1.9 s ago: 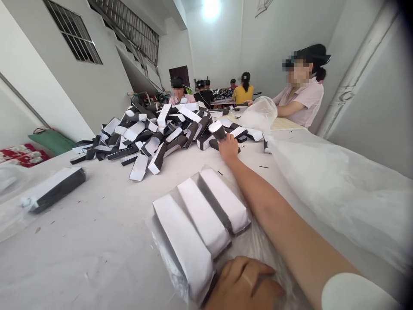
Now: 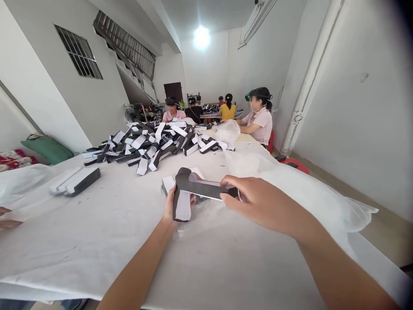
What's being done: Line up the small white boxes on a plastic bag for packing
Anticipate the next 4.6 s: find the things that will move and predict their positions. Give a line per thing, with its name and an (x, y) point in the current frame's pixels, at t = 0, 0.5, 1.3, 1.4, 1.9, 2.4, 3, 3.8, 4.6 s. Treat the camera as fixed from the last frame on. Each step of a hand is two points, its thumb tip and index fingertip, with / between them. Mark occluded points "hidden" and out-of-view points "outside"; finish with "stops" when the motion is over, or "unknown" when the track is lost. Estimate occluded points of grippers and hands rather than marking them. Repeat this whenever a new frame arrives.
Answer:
pair of black-and-white folded boxes: (194, 190) (199, 194) (194, 176) (198, 171) (201, 171) (215, 162) (238, 229) (252, 218) (207, 190)
clear plastic bag of boxes: (171, 189) (171, 189) (171, 189) (171, 189) (171, 189) (188, 197) (185, 194) (187, 193) (182, 196)
left hand: (177, 184)/(185, 185) (187, 188)/(199, 191) (188, 185)/(194, 179) (197, 191)/(197, 179) (199, 194)/(199, 180) (212, 227)/(214, 206) (199, 189)/(204, 184) (209, 181)/(212, 178) (209, 194)/(221, 187)
right hand: (225, 192)/(227, 200) (218, 174)/(219, 180) (201, 192)/(204, 175) (205, 187)/(207, 172) (201, 193)/(202, 175) (220, 178)/(225, 158) (257, 247)/(240, 225) (239, 227)/(235, 207) (220, 205)/(217, 196)

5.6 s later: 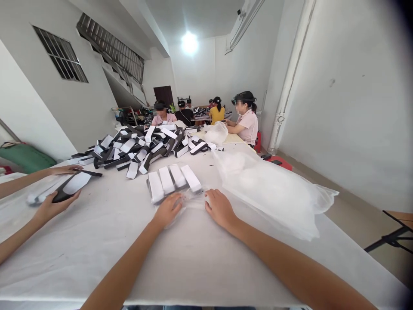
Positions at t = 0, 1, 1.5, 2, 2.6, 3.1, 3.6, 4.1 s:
clear plastic bag of boxes: (175, 186) (183, 181) (183, 180) (181, 182) (181, 181) (180, 185) (181, 190) (182, 189)
left hand: (182, 201)/(187, 197) (172, 204)/(172, 198) (159, 202)/(169, 197) (162, 197)/(166, 196) (175, 208)/(173, 196) (149, 230)/(165, 217) (142, 249)/(154, 237) (154, 234)/(166, 225)
right hand: (208, 201)/(204, 196) (209, 196)/(203, 189) (214, 189)/(204, 183) (205, 183)/(199, 183) (200, 194)/(197, 187) (223, 207)/(212, 209) (227, 217)/(234, 224) (226, 212)/(212, 211)

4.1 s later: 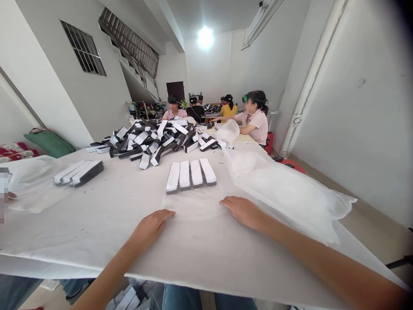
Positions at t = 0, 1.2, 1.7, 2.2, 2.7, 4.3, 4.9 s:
left hand: (164, 221)/(175, 214) (182, 237)/(186, 214) (165, 228)/(170, 212) (164, 201)/(164, 206) (192, 214)/(195, 200) unknown
right hand: (234, 209)/(220, 206) (212, 230)/(202, 213) (225, 208)/(219, 208) (221, 192)/(220, 196) (201, 211)/(194, 200) (224, 208)/(217, 210) (224, 214)/(216, 218)

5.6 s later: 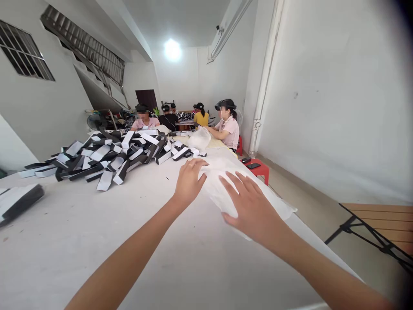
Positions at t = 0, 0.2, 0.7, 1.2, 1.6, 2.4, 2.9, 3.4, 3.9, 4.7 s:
empty clear plastic bag: hidden hidden (219, 203) (191, 219) (146, 214) (155, 216) (145, 247) (151, 218) (141, 213) (146, 198)
left hand: (202, 173)/(207, 165) (217, 201)/(225, 200) (233, 198)/(233, 190) (167, 219)/(175, 215) (138, 218)/(139, 206) (135, 212)/(140, 204) (147, 219)/(147, 213) (111, 208)/(111, 206) (140, 217)/(143, 218) unknown
right hand: (223, 206)/(220, 181) (235, 186)/(234, 192) (230, 188)/(224, 182) (234, 203)/(227, 189) (247, 171)/(239, 167) (157, 219)/(152, 217) (150, 221)/(150, 219) (177, 198)/(176, 195) (155, 217)/(157, 211) (170, 204)/(166, 195)

